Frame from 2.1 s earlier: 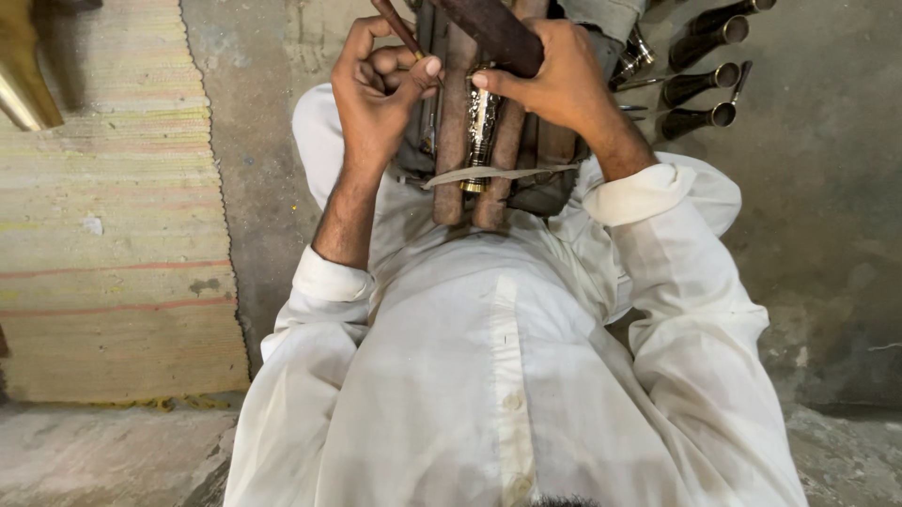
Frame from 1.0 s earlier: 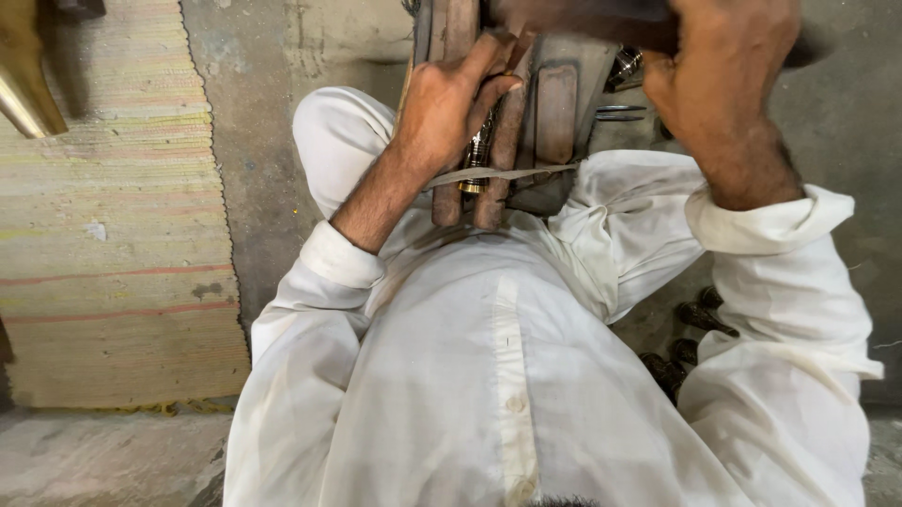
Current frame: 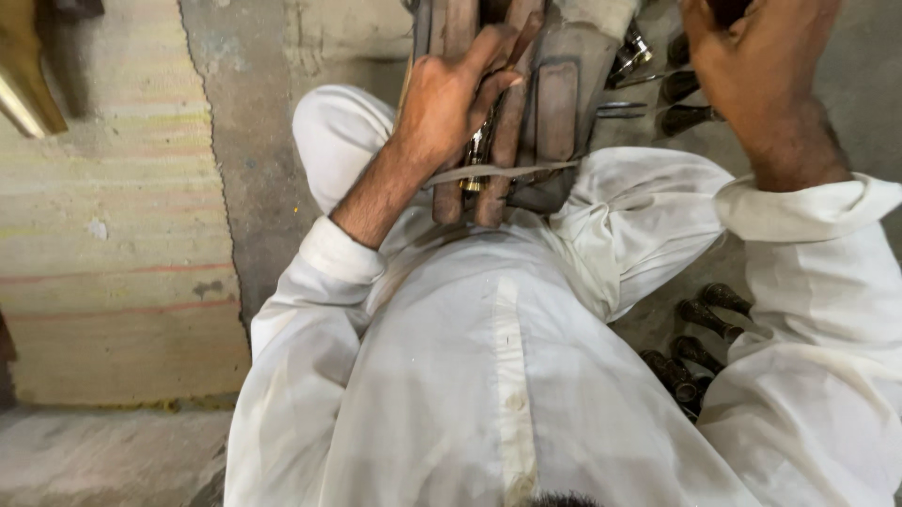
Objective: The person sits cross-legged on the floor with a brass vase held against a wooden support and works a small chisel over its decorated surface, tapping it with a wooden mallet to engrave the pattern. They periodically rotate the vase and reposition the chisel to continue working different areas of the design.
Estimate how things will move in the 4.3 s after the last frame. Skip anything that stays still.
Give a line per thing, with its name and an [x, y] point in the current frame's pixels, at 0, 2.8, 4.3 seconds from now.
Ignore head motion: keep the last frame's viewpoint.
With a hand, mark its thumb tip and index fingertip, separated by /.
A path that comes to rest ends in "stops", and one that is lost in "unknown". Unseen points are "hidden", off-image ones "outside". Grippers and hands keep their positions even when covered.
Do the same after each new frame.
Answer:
small metal chisel: [521, 42] [531, 41] [500, 47]
dark wooden mallet stick: [726, 10] [742, 8] [576, 0]
left hand: [517, 76]/[508, 32] [524, 74]/[520, 30] [506, 79]/[475, 51]
right hand: [690, 18]/[709, 23] [708, 19]/[726, 13] [664, 21]/[698, 7]

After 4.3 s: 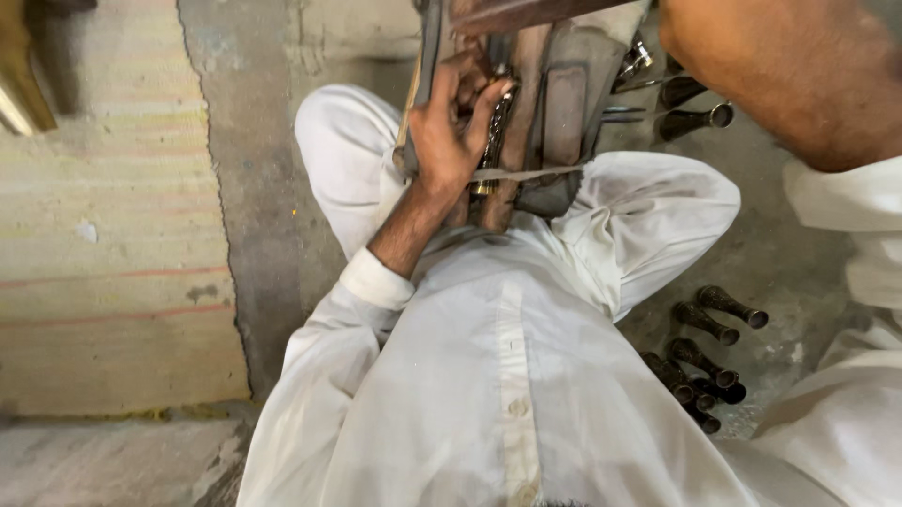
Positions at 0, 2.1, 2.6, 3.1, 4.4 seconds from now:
dark wooden mallet stick: [571, 6] [581, 21] [615, 13] [703, 19] [660, 35]
right hand: [656, 27]/[689, 14] [704, 15]/[719, 23] [688, 16]/[702, 16] [678, 27]/[686, 29] [686, 55]/[689, 17]

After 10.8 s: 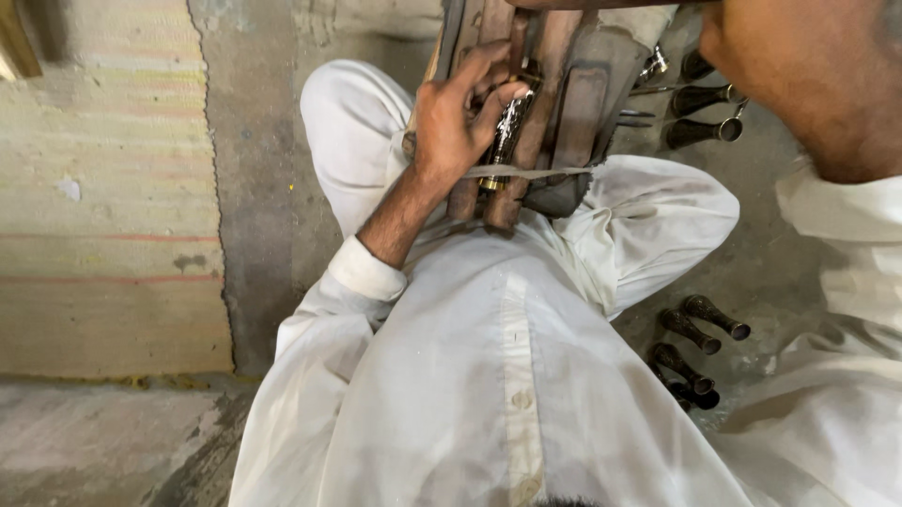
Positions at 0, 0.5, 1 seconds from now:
small metal chisel: [519, 42] [427, 36] [472, 46]
dark wooden mallet stick: hidden [642, 43] [626, 141]
left hand: [519, 87]/[503, 42] [457, 75]/[440, 42] [484, 89]/[475, 52]

